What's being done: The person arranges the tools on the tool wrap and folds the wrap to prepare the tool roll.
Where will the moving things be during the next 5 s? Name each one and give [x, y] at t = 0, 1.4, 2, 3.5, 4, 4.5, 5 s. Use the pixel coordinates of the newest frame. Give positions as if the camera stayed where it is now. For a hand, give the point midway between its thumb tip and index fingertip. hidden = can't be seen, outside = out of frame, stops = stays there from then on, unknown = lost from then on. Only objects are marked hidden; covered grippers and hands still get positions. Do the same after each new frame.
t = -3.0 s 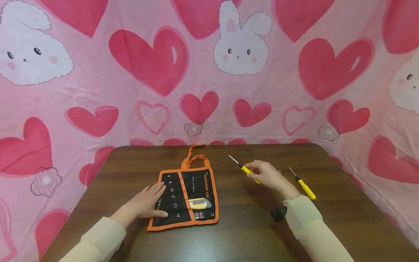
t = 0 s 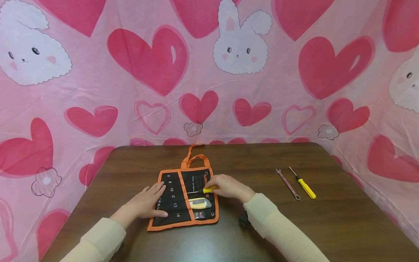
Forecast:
yellow-handled screwdriver: [206, 191] [195, 194] [192, 195] [192, 195] [192, 195] stops
right hand: [206, 193] [195, 195] [191, 195] [198, 196] [194, 195] [189, 196] [187, 196]

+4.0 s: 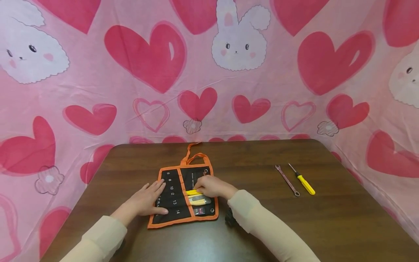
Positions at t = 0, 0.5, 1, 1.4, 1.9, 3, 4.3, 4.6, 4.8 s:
right hand: [193, 193] [188, 193] [186, 194] [187, 193] [193, 181] [227, 159] [269, 155] [276, 159] [280, 161]

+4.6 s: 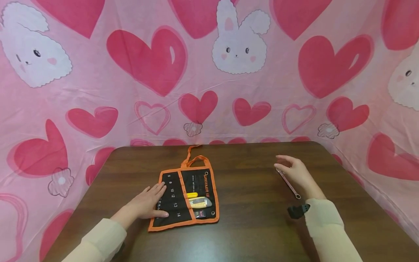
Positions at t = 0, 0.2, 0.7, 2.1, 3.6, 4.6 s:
silver combination wrench: [289, 184] [289, 184] [289, 184] [286, 183] [266, 167] [244, 158]
right hand: [277, 161] [281, 163] [287, 173] [288, 186] [268, 169] [247, 161]

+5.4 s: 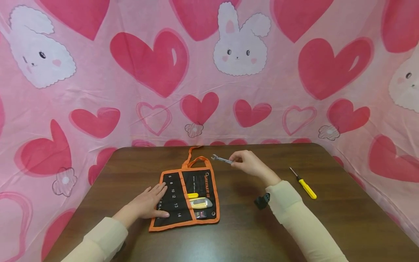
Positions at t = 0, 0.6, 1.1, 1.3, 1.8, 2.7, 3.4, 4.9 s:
silver combination wrench: [228, 162] [219, 169] [210, 177] [209, 180] [204, 185] [200, 188] [193, 190] [195, 189]
right hand: [231, 165] [220, 171] [211, 178] [210, 181] [204, 187] [200, 190] [192, 192] [206, 191]

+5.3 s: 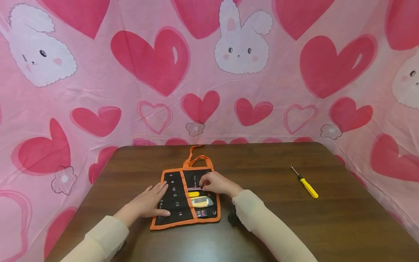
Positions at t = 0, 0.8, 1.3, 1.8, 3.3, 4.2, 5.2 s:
right hand: [200, 190] [195, 190] [203, 177] [216, 166] [272, 154] [303, 166] [306, 183]

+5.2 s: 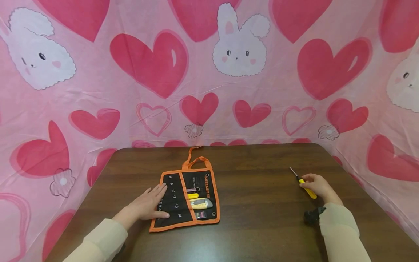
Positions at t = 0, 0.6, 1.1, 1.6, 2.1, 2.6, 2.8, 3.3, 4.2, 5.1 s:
yellow-handled screwdriver: [302, 183] [302, 180] [297, 172] [289, 163] [280, 156] [271, 150] [266, 149] [251, 147] [224, 157] [206, 175]
right hand: [304, 184] [304, 182] [299, 174] [290, 164] [280, 156] [271, 150] [266, 149] [250, 147] [223, 159] [204, 177]

